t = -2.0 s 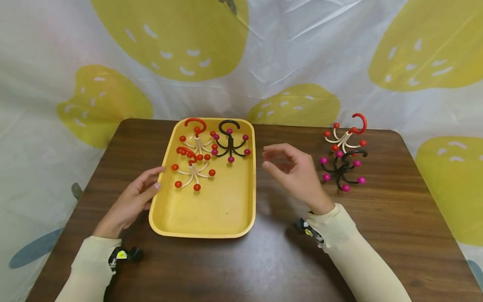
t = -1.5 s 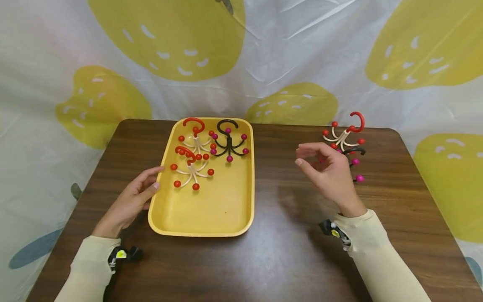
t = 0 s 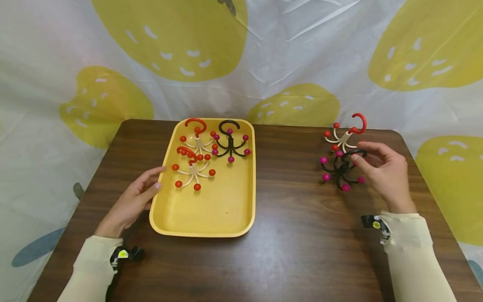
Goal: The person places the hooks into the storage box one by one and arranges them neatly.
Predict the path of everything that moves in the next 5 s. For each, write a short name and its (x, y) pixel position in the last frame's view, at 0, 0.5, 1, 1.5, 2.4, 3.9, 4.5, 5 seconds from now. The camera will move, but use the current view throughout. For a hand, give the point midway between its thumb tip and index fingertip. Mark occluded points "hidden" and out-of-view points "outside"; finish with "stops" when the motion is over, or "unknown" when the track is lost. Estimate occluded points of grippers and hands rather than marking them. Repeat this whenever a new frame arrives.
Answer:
black multi-prong hook with pink ball tips: (342, 169) (342, 170) (343, 171) (341, 172) (333, 165) (283, 155) (251, 158) (234, 161)
right hand: (351, 151) (351, 152) (352, 151) (353, 150) (345, 142) (294, 131) (257, 134) (239, 137)

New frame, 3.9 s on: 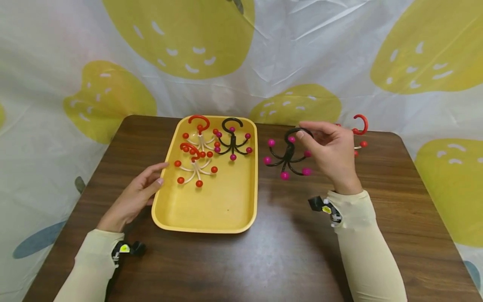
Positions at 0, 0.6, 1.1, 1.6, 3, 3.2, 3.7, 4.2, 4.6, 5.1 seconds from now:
black multi-prong hook with pink ball tips: (289, 153) (256, 155) (240, 158) (233, 160) (231, 167) stops
right hand: (298, 130) (261, 132) (243, 135) (235, 139) (234, 149) (233, 150) (235, 149) (243, 142) (253, 137) (270, 132)

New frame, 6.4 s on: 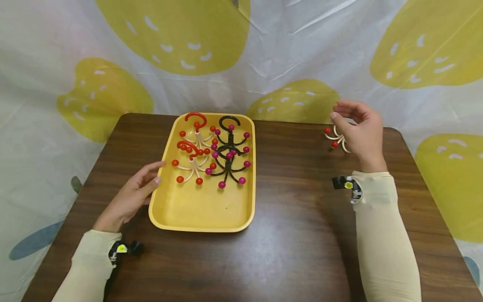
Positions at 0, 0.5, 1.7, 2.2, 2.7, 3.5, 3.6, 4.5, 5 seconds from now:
cream multi-prong hook with red top and red ball tips: (339, 138) (339, 138) (346, 134) (344, 134) (342, 137) (341, 140) (338, 142) (316, 154) (299, 164)
right hand: (330, 111) (356, 109) (358, 120) (359, 121) (358, 123) (359, 124) (356, 125) (332, 133) (311, 144)

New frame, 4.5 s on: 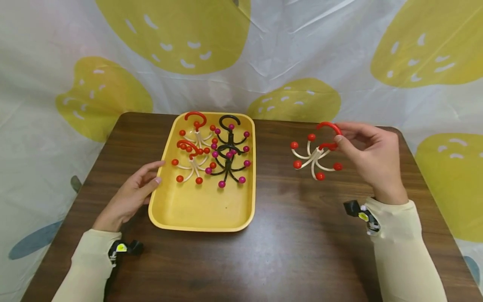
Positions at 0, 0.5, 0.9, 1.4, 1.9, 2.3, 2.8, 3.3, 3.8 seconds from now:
cream multi-prong hook with red top and red ball tips: (317, 154) (300, 164) (277, 178) (250, 188) (221, 192) (205, 196) (192, 197) (184, 202) (184, 203)
right hand: (333, 133) (311, 144) (286, 156) (255, 166) (226, 170) (208, 172) (192, 177) (185, 187) (184, 190)

